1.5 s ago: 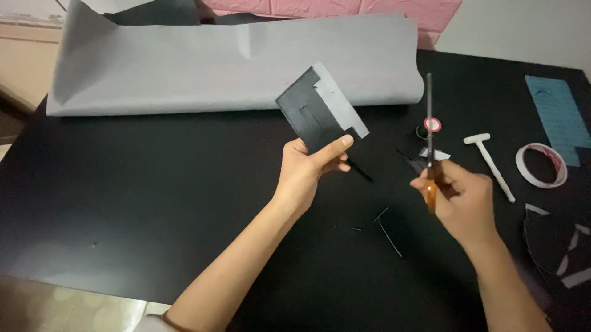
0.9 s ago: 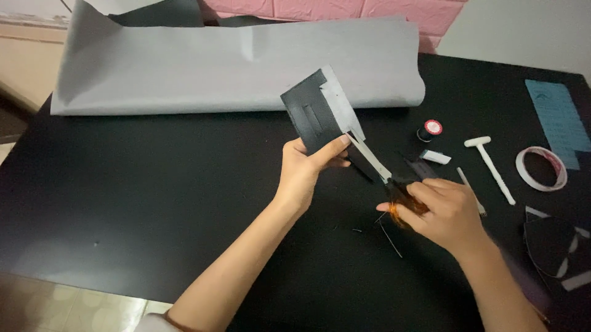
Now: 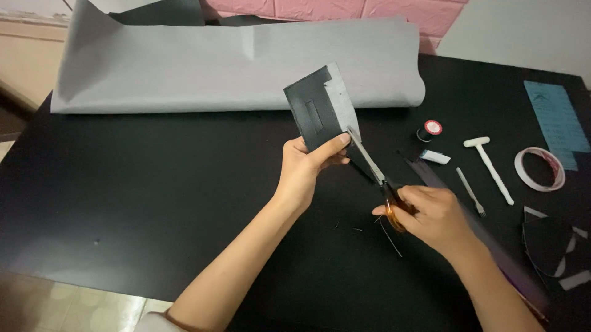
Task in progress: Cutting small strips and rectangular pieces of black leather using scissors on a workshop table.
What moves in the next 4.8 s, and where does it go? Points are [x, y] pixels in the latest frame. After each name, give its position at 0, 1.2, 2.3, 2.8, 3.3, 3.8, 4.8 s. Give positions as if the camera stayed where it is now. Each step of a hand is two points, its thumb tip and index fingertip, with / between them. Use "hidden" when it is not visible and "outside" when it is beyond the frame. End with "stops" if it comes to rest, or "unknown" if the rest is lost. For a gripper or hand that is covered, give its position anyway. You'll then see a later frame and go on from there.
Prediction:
black leather panel with grey flap: [321, 110] [323, 131] [368, 171] [371, 174] [372, 187] [371, 192] [369, 209]
scissors with amber handles: [383, 182] [486, 152] [516, 174] stops
left hand: [348, 139]/[345, 142] [327, 140]/[299, 158] [344, 160]/[342, 154] [349, 164]/[355, 147] [345, 173]/[353, 162] [354, 176]/[357, 169] [354, 196]/[360, 191]
right hand: [382, 207]/[398, 208] [494, 158]/[502, 156] [380, 164]/[380, 150] [400, 167]/[394, 156] [403, 168]/[394, 167] [402, 172]/[386, 171] [379, 187]/[372, 185]

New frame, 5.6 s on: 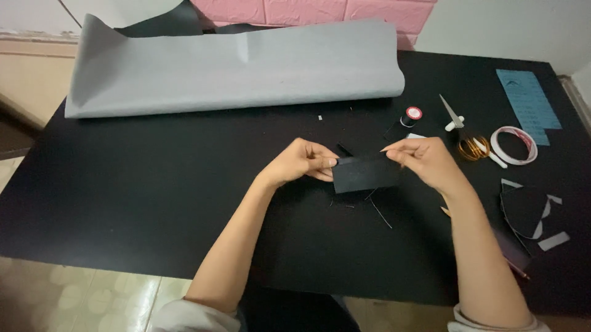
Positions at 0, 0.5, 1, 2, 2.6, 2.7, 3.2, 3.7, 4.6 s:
black leather panel with grey flap: [365, 172] [358, 158] [360, 167] [309, 141] [302, 127] [321, 127] [349, 162] [352, 156] [371, 146]
small black leather rectangle: [354, 148] [354, 148] [354, 148] [354, 148] [356, 154] [394, 132] [367, 145] [378, 139] [370, 157]
left hand: [337, 165]/[342, 161] [331, 147]/[334, 142] [331, 150]/[332, 148] [288, 131]/[287, 134] [280, 127]/[280, 125] [296, 127]/[296, 128] [338, 151]/[334, 148] [343, 147]/[339, 133] [354, 156]/[354, 133]
right hand: [386, 153]/[383, 151] [390, 152]/[388, 147] [390, 155]/[383, 153] [433, 137]/[433, 136] [363, 158]/[364, 152] [393, 137]/[394, 140] [351, 162]/[360, 161] [374, 146]/[383, 131] [355, 150]/[359, 163]

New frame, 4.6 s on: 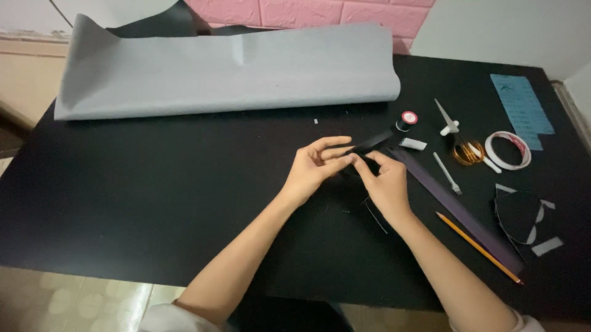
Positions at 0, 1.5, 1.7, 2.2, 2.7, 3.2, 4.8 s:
black leather panel with grey flap: [367, 152] [347, 151] [350, 151] [354, 155] [354, 180] [347, 194] [304, 147]
small black leather rectangle: [366, 164] [356, 159] [353, 165] [357, 166] [360, 183] [360, 184] [395, 146]
left hand: [350, 162]/[349, 139] [331, 152]/[333, 139] [335, 154]/[336, 141] [339, 158]/[340, 142] [340, 171]/[344, 156] [337, 183]/[342, 170] [302, 137]/[298, 133]
right hand: [351, 156]/[354, 169] [358, 160]/[364, 146] [343, 173]/[344, 155] [345, 169]/[348, 152] [367, 156]/[366, 153] [362, 169]/[361, 151] [397, 141]/[403, 137]

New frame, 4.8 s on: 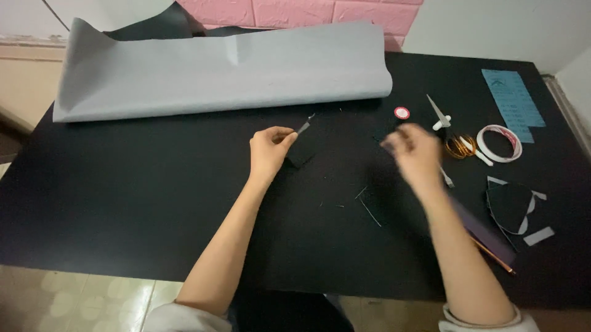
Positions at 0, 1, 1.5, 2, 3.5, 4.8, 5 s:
black leather panel with grey flap: [299, 144] [300, 140] [300, 140] [300, 140] [332, 152] [354, 149] [346, 159]
small black leather rectangle: [388, 141] [407, 121] [409, 121] [409, 122] [352, 136] [358, 163] [360, 161]
right hand: [390, 136]/[396, 132] [416, 128]/[422, 125] [421, 126]/[423, 123] [419, 127]/[420, 123] [358, 151]/[359, 141] [339, 167]/[350, 152] [341, 165]/[349, 147]

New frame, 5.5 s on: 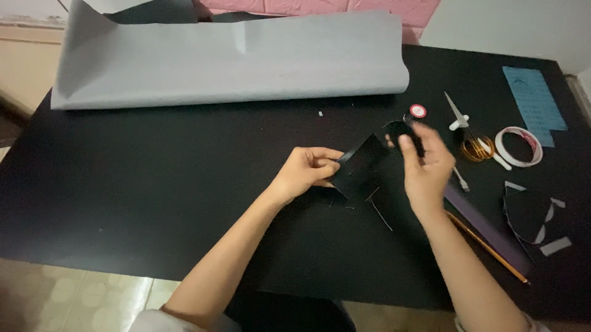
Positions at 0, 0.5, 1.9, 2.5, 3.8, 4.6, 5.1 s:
black leather panel with grey flap: [359, 166] [365, 162] [354, 175] [356, 173] [347, 182] [346, 173] [347, 174]
small black leather rectangle: [402, 134] [397, 147] [365, 164] [369, 167] [361, 177] [362, 169] [359, 169]
left hand: [343, 171]/[347, 155] [346, 160]/[353, 160] [350, 165]/[355, 155] [349, 168]/[353, 159] [348, 165]/[350, 158] [342, 155]/[346, 150] [351, 161]/[354, 151]
right hand: [401, 138]/[406, 125] [380, 148]/[387, 139] [362, 161]/[359, 164] [350, 167]/[357, 181] [371, 153]/[371, 153] [359, 161]/[367, 156] [356, 163]/[363, 161]

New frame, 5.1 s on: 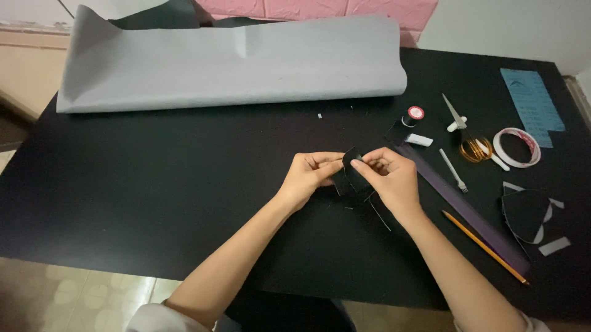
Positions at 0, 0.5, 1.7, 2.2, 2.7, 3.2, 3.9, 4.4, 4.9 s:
black leather panel with grey flap: [345, 175] [344, 175] [349, 150] [343, 147] [346, 150] [347, 150] [347, 150] [350, 151] [355, 156]
small black leather rectangle: [356, 170] [358, 173] [347, 156] [342, 153] [344, 155] [344, 156] [345, 155] [346, 156] [350, 156]
left hand: [348, 162]/[351, 152] [344, 161]/[346, 154] [328, 145]/[333, 141] [325, 143]/[328, 139] [328, 144]/[332, 140] [328, 146]/[331, 141] [329, 145]/[332, 140] [332, 147]/[335, 141] [336, 148]/[340, 144]
right hand: [353, 164]/[360, 161] [353, 166]/[360, 162] [361, 158]/[360, 160] [382, 146]/[366, 152] [386, 145]/[368, 157] [390, 149]/[372, 169] [378, 154]/[366, 165] [356, 165]/[357, 169] [362, 159]/[362, 170]

